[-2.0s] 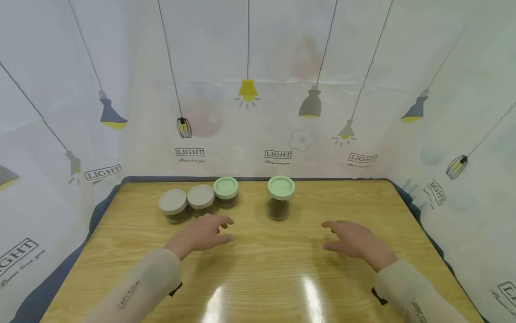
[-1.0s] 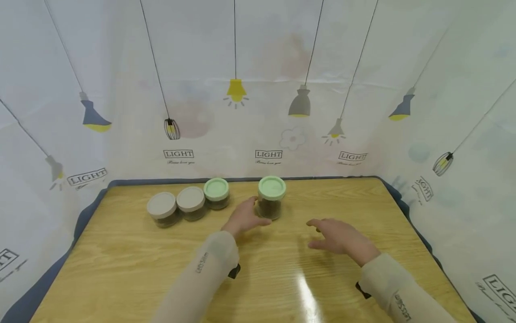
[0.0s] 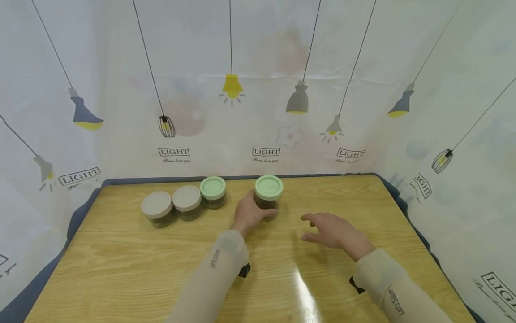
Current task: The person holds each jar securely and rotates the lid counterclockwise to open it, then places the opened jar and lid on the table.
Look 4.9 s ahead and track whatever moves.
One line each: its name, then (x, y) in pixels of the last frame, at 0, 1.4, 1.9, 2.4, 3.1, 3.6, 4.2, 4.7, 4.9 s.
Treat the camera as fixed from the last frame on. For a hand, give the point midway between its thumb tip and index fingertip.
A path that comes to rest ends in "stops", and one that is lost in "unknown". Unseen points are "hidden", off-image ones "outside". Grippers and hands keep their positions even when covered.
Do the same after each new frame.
tall glass jar: (267, 205) (268, 235) (270, 243) (270, 247) (271, 253) stops
green lid of tall jar: (268, 187) (272, 213) (274, 222) (274, 227) (275, 232) stops
left hand: (269, 198) (270, 225) (271, 232) (274, 236) (277, 241) stops
right hand: (299, 225) (291, 226) (281, 218) (267, 225) (267, 230) stops

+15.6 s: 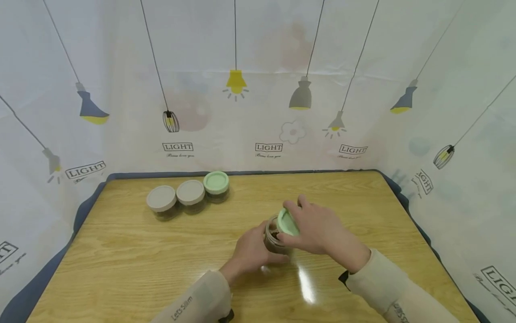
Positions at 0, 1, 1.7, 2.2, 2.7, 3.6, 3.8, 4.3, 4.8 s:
tall glass jar: (277, 241) (282, 228) (283, 228) (284, 228) (284, 228) (292, 224) (298, 221) (316, 218) (321, 217)
green lid of tall jar: (293, 222) (329, 240) (327, 254) stops
left hand: (283, 235) (284, 229) (284, 230) (285, 230) (285, 230) (293, 225) (299, 222) (314, 218) (319, 215)
right hand: (281, 217) (313, 233) (320, 245) (318, 250) (322, 253) (327, 244) (330, 242) (337, 241) (339, 242)

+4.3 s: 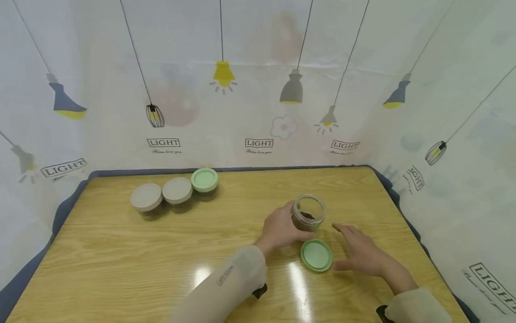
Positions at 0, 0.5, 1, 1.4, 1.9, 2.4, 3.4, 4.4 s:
left hand: (305, 216) (310, 213) (311, 214) (297, 217) (266, 229) (241, 231) (219, 212) (205, 222)
right hand: (328, 239) (329, 240) (327, 240) (326, 239) (321, 245) (293, 247) (256, 242) (219, 196)

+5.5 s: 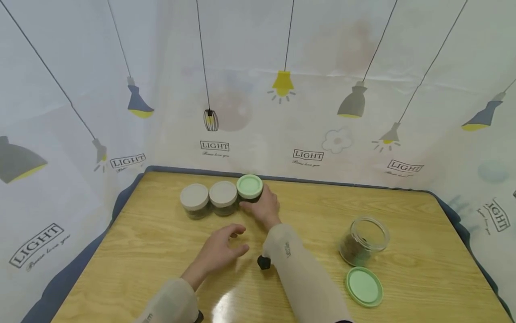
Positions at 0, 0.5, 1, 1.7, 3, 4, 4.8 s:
short jar with green lid: (250, 190) (257, 188) (267, 196) (277, 226) (289, 257) (292, 256) (295, 252)
left hand: (248, 233) (251, 233) (254, 228) (256, 218) (297, 249) (296, 242) (305, 246)
right hand: (251, 191) (257, 189) (267, 196) (273, 222) (279, 250) (285, 249) (286, 246)

